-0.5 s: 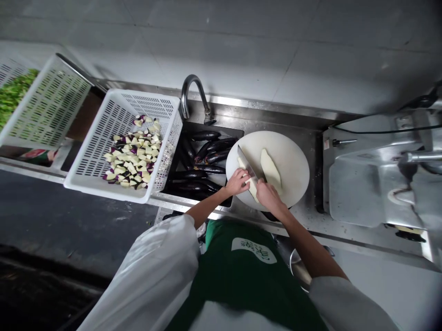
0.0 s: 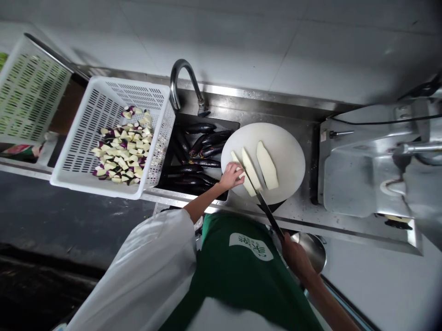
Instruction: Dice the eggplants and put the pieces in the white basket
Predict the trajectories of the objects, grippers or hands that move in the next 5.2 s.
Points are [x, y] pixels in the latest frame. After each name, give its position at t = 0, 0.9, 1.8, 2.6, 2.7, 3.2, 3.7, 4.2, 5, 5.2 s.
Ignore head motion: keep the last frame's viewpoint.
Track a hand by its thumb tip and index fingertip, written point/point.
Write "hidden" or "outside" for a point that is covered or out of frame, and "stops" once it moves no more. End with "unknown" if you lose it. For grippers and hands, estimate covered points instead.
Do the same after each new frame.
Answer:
steel cleaver with black handle: [254, 188] [263, 152] [303, 214] [285, 174] [282, 171] [276, 174] [270, 164] [267, 162] [254, 165] [253, 163]
bunch of cut eggplant pieces: hidden hidden [266, 170] [260, 175] [261, 175] [256, 175] stops
left hand: [244, 177]/[244, 173] [263, 168]/[266, 160] [259, 183]/[278, 170] [262, 193]/[259, 166] [260, 193]/[259, 167] [260, 192]/[259, 166] [259, 194]/[258, 170] [256, 187]/[253, 169] unknown
right hand: [284, 241]/[281, 244] [275, 178]/[271, 175] [299, 240]/[297, 242] [290, 196]/[289, 197] [289, 195]/[288, 195] [286, 195]/[286, 197] [280, 189]/[281, 190] [275, 187]/[276, 187] [263, 191]/[264, 191] [262, 188]/[263, 187]

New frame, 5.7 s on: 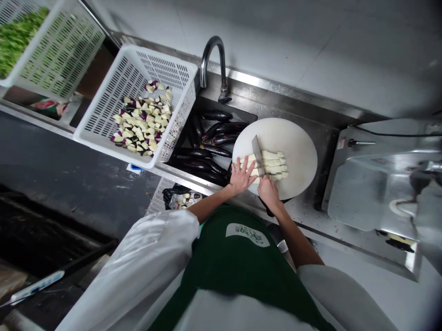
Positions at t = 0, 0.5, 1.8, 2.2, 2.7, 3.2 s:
steel cleaver with black handle: [258, 156] [253, 156] [244, 156] [258, 155] [305, 195] [286, 184]
bunch of cut eggplant pieces: [265, 166] [264, 165] [262, 165] [265, 167] [272, 162] [280, 162]
left hand: [257, 176]/[255, 161] [251, 173]/[248, 159] [242, 170]/[240, 157] [246, 172]/[241, 158] [262, 175]/[264, 154] [277, 183]/[277, 163]
right hand: [263, 178]/[263, 179] [257, 183]/[259, 182] [247, 180]/[248, 181] [261, 176]/[261, 181] [298, 210]/[302, 219] [278, 194]/[276, 201]

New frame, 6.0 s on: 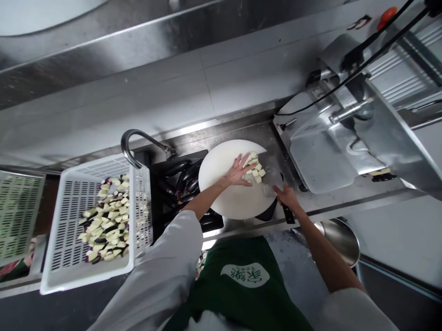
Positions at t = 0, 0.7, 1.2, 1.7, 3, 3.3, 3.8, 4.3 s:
steel cleaver with black handle: hidden [258, 170] [208, 180] [84, 210] [280, 204] [243, 188] stops
bunch of cut eggplant pieces: [253, 167] [251, 169] [200, 180] [91, 233] hidden hidden hidden hidden
left hand: [251, 186]/[255, 164] [259, 182]/[259, 171] [210, 191]/[205, 177] [72, 231]/[75, 227] [156, 195]/[159, 190] [101, 233]/[100, 231] [194, 201]/[190, 195] [192, 204]/[187, 200]

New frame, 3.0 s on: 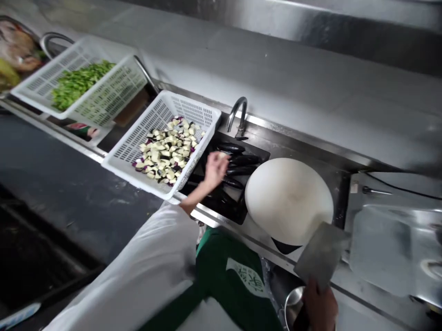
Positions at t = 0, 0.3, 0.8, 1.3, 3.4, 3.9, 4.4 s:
steel cleaver with black handle: [322, 255] [288, 211] [290, 212] [289, 211] [293, 211] stops
left hand: [226, 162]/[228, 159] [166, 156]/[165, 154] [227, 183]/[226, 176] [222, 185]/[219, 177] [230, 208]/[233, 201] [247, 193]/[243, 191] unknown
right hand: [308, 267]/[304, 275] [291, 235]/[295, 239] [290, 232]/[294, 238] [289, 231]/[292, 236] [290, 231]/[296, 237] stops

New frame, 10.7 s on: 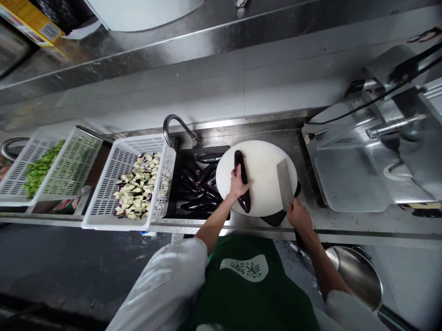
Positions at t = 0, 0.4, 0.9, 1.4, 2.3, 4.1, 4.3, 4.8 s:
steel cleaver with black handle: [285, 183] [283, 182] [269, 181] [270, 181] [285, 174] [298, 186] stops
long purple eggplant: [242, 181] [243, 189] [239, 197] [232, 197] [238, 187] [240, 191] [240, 191] [249, 186]
left hand: [249, 184]/[239, 164] [248, 192]/[253, 183] [257, 196]/[261, 190] [256, 194]/[261, 188] [253, 190]/[252, 175] [182, 253]/[181, 253] [178, 237]/[181, 236] [260, 185]/[267, 171]
right hand: [289, 204]/[291, 203] [289, 204]/[290, 203] [280, 207]/[282, 204] [279, 205]/[282, 205] [291, 197]/[293, 199] [300, 208]/[306, 206] [299, 208]/[305, 208] [299, 209]/[302, 210]

